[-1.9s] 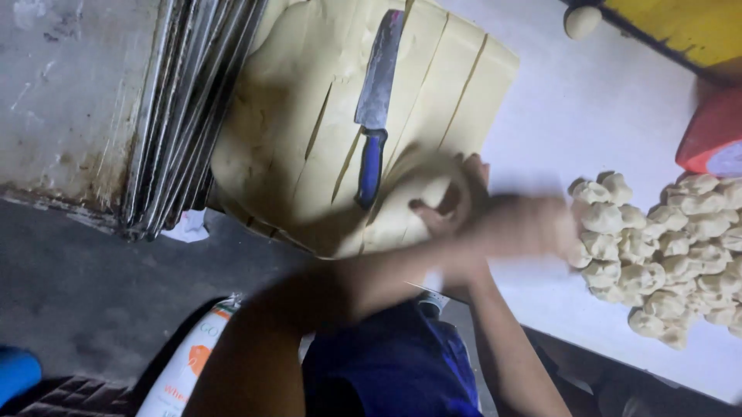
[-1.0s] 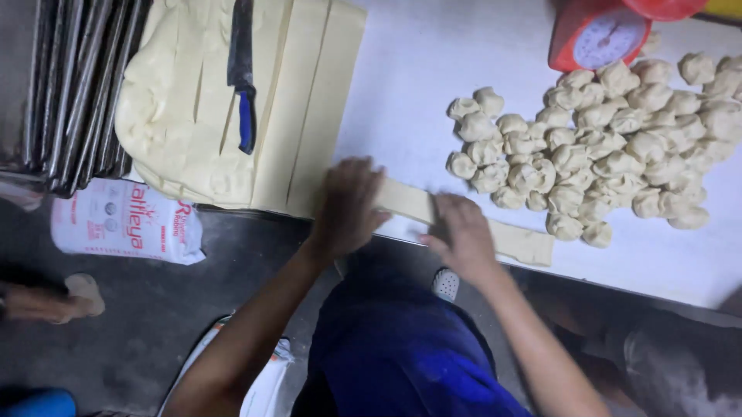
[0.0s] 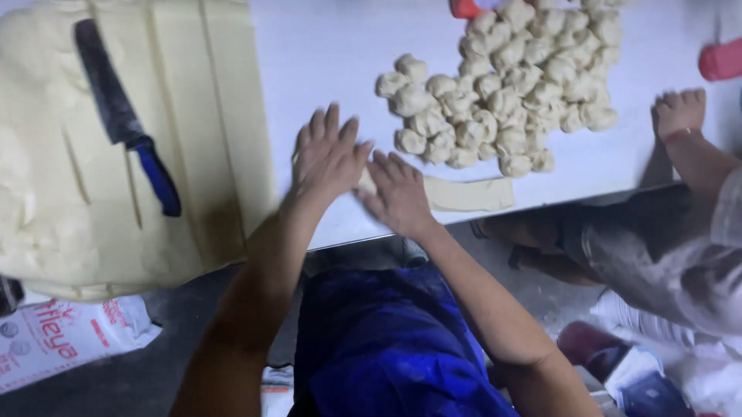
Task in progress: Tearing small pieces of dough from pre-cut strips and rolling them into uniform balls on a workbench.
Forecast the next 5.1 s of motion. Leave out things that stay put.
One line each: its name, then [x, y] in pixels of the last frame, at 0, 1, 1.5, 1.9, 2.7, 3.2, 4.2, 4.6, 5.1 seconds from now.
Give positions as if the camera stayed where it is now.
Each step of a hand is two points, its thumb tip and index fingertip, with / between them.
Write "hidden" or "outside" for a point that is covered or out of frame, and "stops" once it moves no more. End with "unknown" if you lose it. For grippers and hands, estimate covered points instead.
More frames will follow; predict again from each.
long dough strip: [408, 189] [389, 213] [324, 210] [338, 194] [412, 189] [412, 189] [328, 217] [347, 207] [382, 213]
bunch of dough balls: [415, 104] [415, 104] [415, 104] [415, 104] [430, 111] [503, 80] hidden hidden hidden
left hand: [371, 149]/[354, 123] [361, 230]/[341, 192] [388, 229]/[369, 196] [389, 179]/[387, 154] [411, 47]/[394, 31] [528, 30]/[528, 26] [413, 223]/[406, 196] [410, 222]/[408, 192] [416, 225]/[411, 187]
right hand: [367, 194]/[367, 166] [387, 232]/[390, 195] [392, 230]/[400, 195] [392, 183]/[389, 164] [417, 168]/[463, 118] [517, 112]/[537, 49] [433, 208]/[434, 185] [497, 196]/[492, 190] [455, 221]/[462, 197]

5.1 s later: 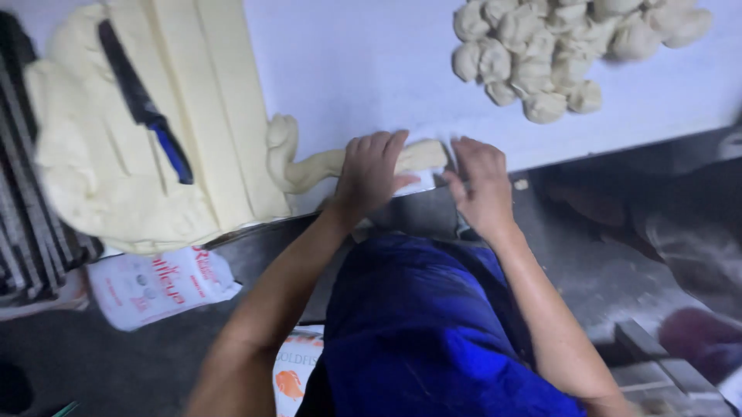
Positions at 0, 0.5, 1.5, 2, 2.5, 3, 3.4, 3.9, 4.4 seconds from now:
long dough strip: [336, 164] [346, 162] [327, 179] [287, 182] [311, 178] [299, 185] [275, 184] [288, 178] [247, 184]
small dough ball: hidden hidden hidden hidden [443, 140] [422, 82] [412, 61] stops
small dough ball: hidden hidden hidden hidden hidden hidden [426, 134] [447, 129] [436, 81]
left hand: [413, 180]/[400, 138] [380, 179]/[356, 155] [423, 182]/[414, 139] [401, 178]/[396, 147] [417, 150]/[418, 150] [393, 167]/[381, 143] [388, 154]/[384, 146] [397, 151]/[379, 121] [358, 170]/[346, 132]
right hand: [450, 172]/[455, 145] [398, 174]/[401, 140] [443, 172]/[457, 134] [411, 134]/[411, 141] [435, 135]/[430, 144] [404, 109]/[414, 94] [387, 126]/[390, 133] [378, 171]/[388, 135] [350, 124]/[354, 141]

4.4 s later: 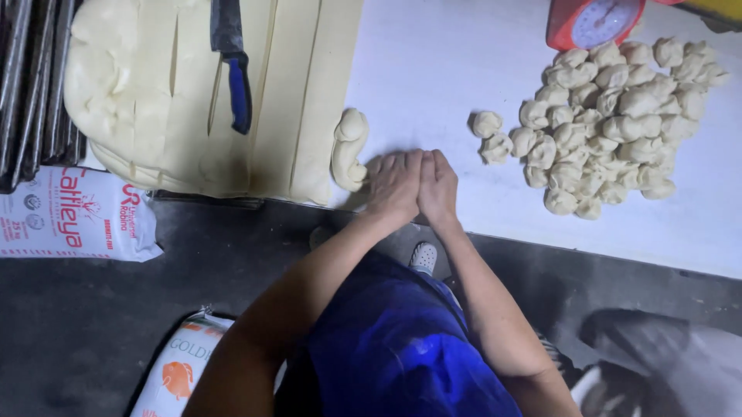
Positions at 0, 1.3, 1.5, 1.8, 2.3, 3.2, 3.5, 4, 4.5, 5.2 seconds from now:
long dough strip: [350, 171] [411, 189] [422, 171] [429, 189] [402, 182] [395, 176] [377, 171] [380, 170] [371, 167] [377, 159]
small dough ball: [431, 171] [518, 92] stops
small dough ball: hidden hidden hidden hidden hidden [562, 128] [517, 120] [517, 120] hidden hidden
small dough ball: hidden hidden hidden hidden hidden hidden [436, 179] [460, 248] hidden hidden
small dough ball: hidden hidden hidden hidden hidden hidden hidden hidden [422, 174] [470, 212]
left hand: [416, 196]/[421, 159] [400, 176]/[396, 166] [426, 154]/[422, 130] [423, 183]/[419, 165] [456, 203]/[459, 183] [459, 205]/[457, 167] [426, 191]/[431, 167] [444, 173]/[440, 171] [415, 190]/[413, 163] [435, 169]/[431, 152]
right hand: [430, 154]/[419, 168] [430, 204]/[439, 172] [426, 170]/[424, 153] [444, 212]/[447, 182] [494, 183]/[491, 174] [554, 142]/[587, 133] [441, 157]/[435, 165] [460, 218]/[446, 216] [434, 148]/[431, 155] [470, 218]/[460, 203]

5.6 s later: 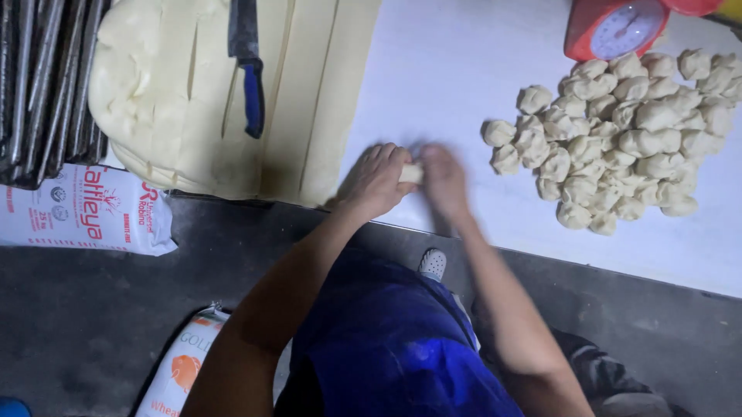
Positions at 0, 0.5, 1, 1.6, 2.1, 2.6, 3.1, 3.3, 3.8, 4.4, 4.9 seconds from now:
long dough strip: [400, 173] [419, 174] [412, 166] [426, 184] [442, 181] [401, 178] [400, 178] [403, 181] [388, 126] hidden hidden
small dough ball: hidden hidden hidden hidden [462, 191] [478, 150] [478, 150] [478, 150] [478, 150] [510, 142] hidden
left hand: [409, 187]/[405, 163] [440, 177]/[436, 173] [447, 210]/[445, 162] [420, 202]/[423, 167] [448, 171]/[444, 172] [401, 200]/[404, 156] [389, 197]/[396, 144] [397, 184]/[408, 156] [405, 127]/[400, 133] [506, 162]/[506, 133] [498, 163]/[487, 169]
right hand: [443, 148]/[443, 147] [449, 157]/[444, 165] [519, 180]/[539, 156] [444, 166]/[437, 171] [460, 191]/[451, 184] [414, 200]/[429, 163] [417, 163]/[407, 167] [417, 158]/[409, 163] [395, 166]/[391, 173] [527, 162]/[529, 132] [555, 139]/[570, 123]

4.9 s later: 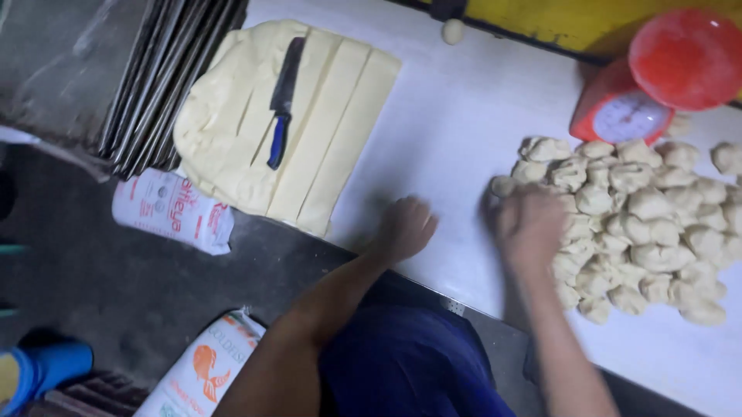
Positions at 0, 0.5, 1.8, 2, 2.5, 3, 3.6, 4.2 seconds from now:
long dough strip: [350, 141] [350, 143] [372, 133] [303, 196] [387, 183] [414, 217] [422, 211] [405, 208]
left hand: [444, 213]/[436, 218] [365, 210]/[357, 205] [414, 144]/[416, 149] [361, 264]/[381, 257] [252, 142]/[261, 107] [382, 217]/[377, 181] [389, 147]/[393, 127] [389, 178]/[392, 160]
right hand: [504, 201]/[520, 188] [336, 155]/[336, 152] [335, 159]/[366, 137] [350, 179]/[344, 156] [434, 235]/[434, 205] [375, 221]/[401, 187] [381, 163]/[397, 160] [372, 222]/[403, 188]

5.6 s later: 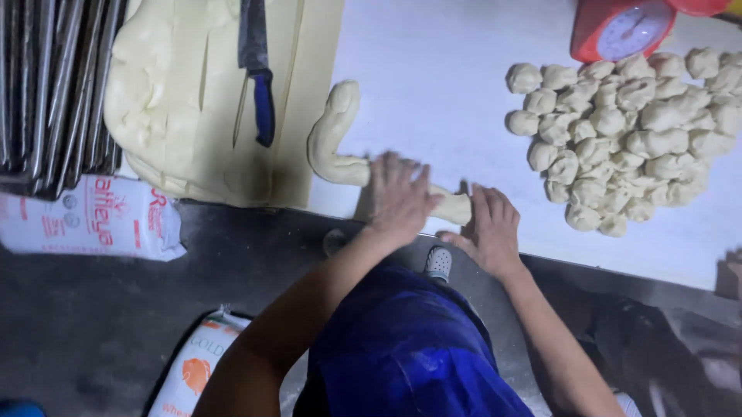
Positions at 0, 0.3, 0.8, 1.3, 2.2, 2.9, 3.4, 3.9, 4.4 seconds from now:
long dough strip: [362, 171] [374, 176] [384, 167] [375, 181] [366, 177] [353, 166] [343, 171] [336, 168] [329, 170]
small dough ball: hidden hidden hidden hidden [506, 193] [490, 136] stops
small dough ball: hidden hidden hidden hidden hidden [469, 184] [488, 218] [510, 159] [510, 159]
small dough ball: hidden hidden hidden hidden hidden hidden hidden [439, 176] [462, 261]
left hand: [446, 197]/[430, 171] [477, 192]/[458, 188] [461, 174]/[465, 148] [470, 210]/[461, 177] [499, 205]/[493, 197] [459, 196]/[459, 176] [462, 170]/[462, 174] [433, 187]/[433, 163] [439, 167]/[436, 162]
right hand: [440, 235]/[468, 184] [460, 219]/[476, 196] [463, 178]/[465, 157] [477, 225]/[498, 189] [509, 175]/[500, 186] [488, 160]/[484, 161] [475, 201]/[470, 212] [448, 158]/[439, 167] [453, 226]/[447, 230]

